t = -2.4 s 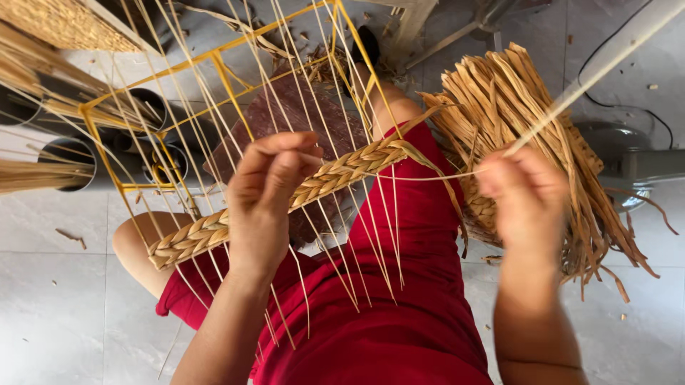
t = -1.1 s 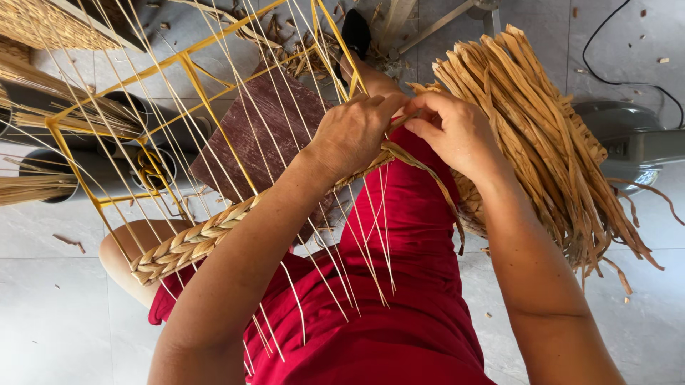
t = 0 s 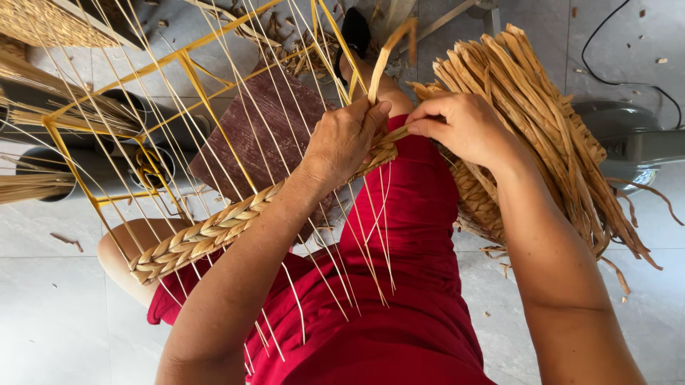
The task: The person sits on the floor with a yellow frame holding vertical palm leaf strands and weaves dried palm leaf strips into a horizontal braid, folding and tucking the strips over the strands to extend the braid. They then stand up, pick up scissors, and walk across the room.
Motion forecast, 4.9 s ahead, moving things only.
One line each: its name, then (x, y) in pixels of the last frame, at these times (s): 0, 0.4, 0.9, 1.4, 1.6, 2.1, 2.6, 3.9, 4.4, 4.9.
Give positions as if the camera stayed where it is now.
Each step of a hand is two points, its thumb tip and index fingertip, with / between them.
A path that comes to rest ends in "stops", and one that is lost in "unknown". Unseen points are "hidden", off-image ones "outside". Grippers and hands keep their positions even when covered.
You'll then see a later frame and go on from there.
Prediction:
left hand: (387, 105)/(369, 127) (370, 128)/(365, 115) (368, 113)/(360, 109) (348, 171)/(358, 159) (340, 229)/(351, 233) (356, 134)/(363, 121) (361, 134)/(361, 133) (310, 196)/(294, 158) (281, 138)/(300, 129) (357, 127)/(365, 127)
right hand: (412, 131)/(411, 124) (392, 131)/(391, 125) (396, 130)/(381, 105) (386, 125)/(381, 116) (393, 131)/(386, 126) (381, 123)/(378, 114) (373, 126)/(370, 121) (369, 117)/(368, 107) (365, 147)/(356, 128) (371, 131)/(371, 122)

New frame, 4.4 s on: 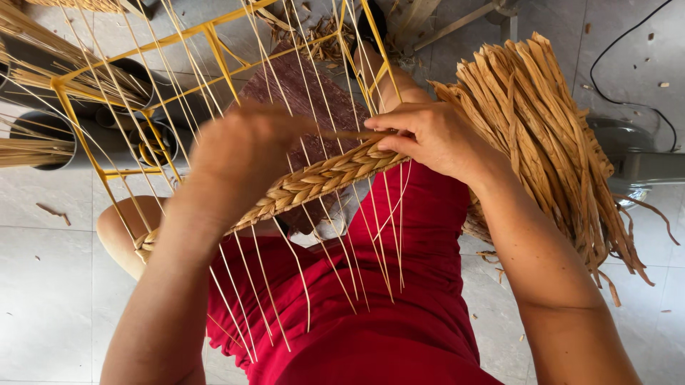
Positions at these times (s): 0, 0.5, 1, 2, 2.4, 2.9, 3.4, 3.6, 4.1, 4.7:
left hand: (301, 126)/(321, 119) (372, 121)/(379, 123) (367, 146)/(367, 130) (332, 149)/(331, 149) (343, 156)/(329, 141) (330, 95)/(345, 111) (313, 128)/(328, 130) (303, 124)/(310, 135) (374, 123)/(375, 118) (358, 150)/(360, 141)
right hand: (380, 143)/(373, 123) (386, 127)/(387, 118) (374, 130)/(369, 126) (386, 143)/(369, 128) (373, 134)/(372, 129) (373, 125)/(373, 123) (375, 125)/(373, 124) (390, 140)/(382, 140) (410, 111)/(401, 106) (395, 114)/(383, 107)

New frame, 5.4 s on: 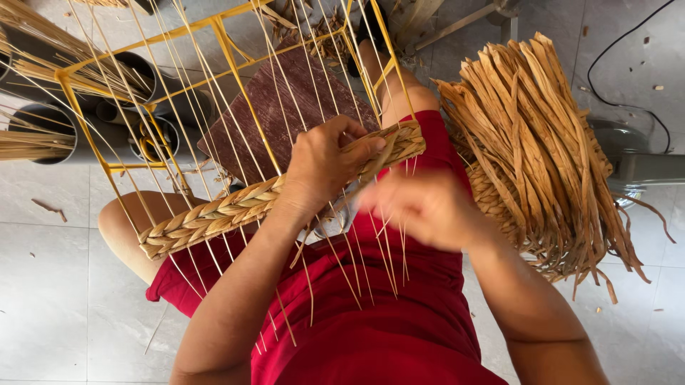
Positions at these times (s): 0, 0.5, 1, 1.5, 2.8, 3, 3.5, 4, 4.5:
yellow wire frame with strands and woven braid: (268, 148) (267, 146) (266, 148) (268, 144) (281, 137) (278, 138) (271, 136) stops
left hand: (377, 142)/(361, 144) (338, 163)/(334, 162) (275, 215)/(270, 213) (312, 246)/(311, 233) (149, 220)/(164, 204) (149, 226)/(176, 207) (144, 226)/(169, 207) stops
right hand: (381, 201)/(367, 198) (412, 104)/(408, 96) (405, 120)/(401, 120) (393, 111)/(392, 104) (435, 128)/(422, 129) (427, 134)/(419, 126) (412, 144)/(412, 121) (415, 137)/(398, 129) (400, 136)/(392, 126)

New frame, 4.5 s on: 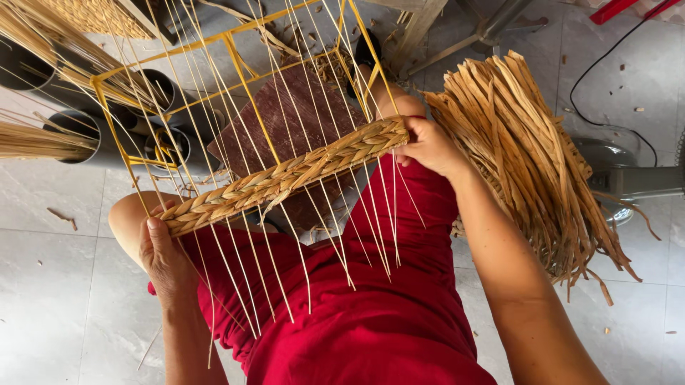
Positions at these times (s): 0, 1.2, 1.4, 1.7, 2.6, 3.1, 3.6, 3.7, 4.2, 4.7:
yellow wire frame with strands and woven braid: (270, 143) (278, 144) (281, 143) (284, 142) (274, 144) (275, 146) (276, 152) (276, 149) (276, 147) (279, 143)
left hand: (149, 220)/(172, 206) (157, 218)/(178, 202) (160, 217)/(182, 200) (164, 216)/(183, 201) (153, 222)/(174, 205) (154, 224)/(176, 208) (154, 227)/(175, 212) (153, 227)/(173, 211) (154, 223)/(152, 206) (308, 193)/(287, 168)
right hand: (394, 146)/(386, 138) (409, 126)/(395, 131) (410, 126)/(392, 127) (412, 128)/(398, 123) (403, 118)/(400, 116) (423, 124)/(432, 117) (420, 97)/(410, 101) (405, 95)/(398, 100) (429, 114)/(425, 116) (383, 123)/(380, 120)

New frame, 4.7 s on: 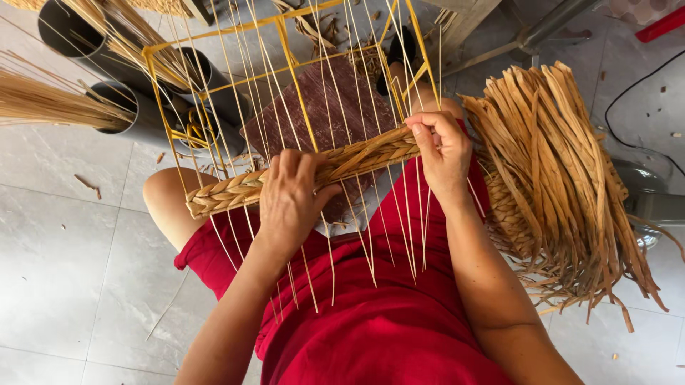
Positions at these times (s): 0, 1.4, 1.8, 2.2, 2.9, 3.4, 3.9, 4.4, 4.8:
yellow wire frame with strands and woven braid: (310, 134) (311, 117) (313, 118) (313, 128) (311, 129) (319, 80) (302, 34) (304, 54) (346, 89)
left hand: (334, 187)/(316, 160) (313, 133)/(313, 135) (309, 117)/(314, 118) (295, 154)/(264, 131) (185, 181)/(210, 171) (132, 143)/(171, 131) (48, 128)/(108, 104) (89, 146)/(138, 136) (142, 168)/(181, 162)
right hand: (417, 124)/(414, 120) (332, 128)/(330, 114) (328, 140)/(327, 135) (335, 136)/(330, 131) (451, 122)/(435, 123) (483, 115)/(472, 98) (524, 73)/(513, 51) (501, 128)/(500, 99) (502, 146)/(499, 124)

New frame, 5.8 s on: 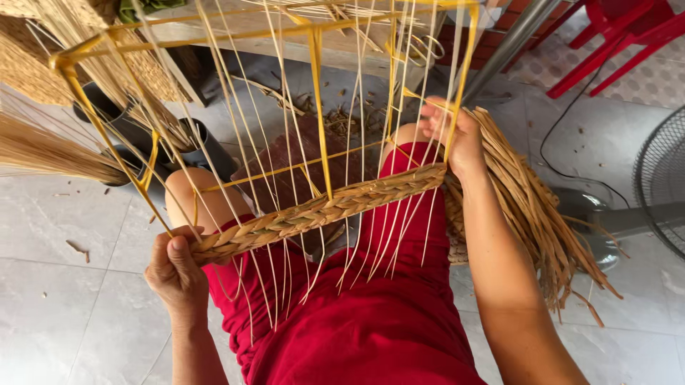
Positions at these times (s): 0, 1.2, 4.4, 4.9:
yellow wire frame with strands and woven braid: (324, 155) (324, 150) (563, 116) (560, 129)
left hand: (174, 237)/(197, 235) (170, 229)/(189, 214) (408, 219)/(418, 224) (391, 250)/(401, 256)
right hand: (441, 104)/(431, 93) (449, 171)/(426, 157) (682, 52)/(680, 71) (640, 77)/(641, 86)

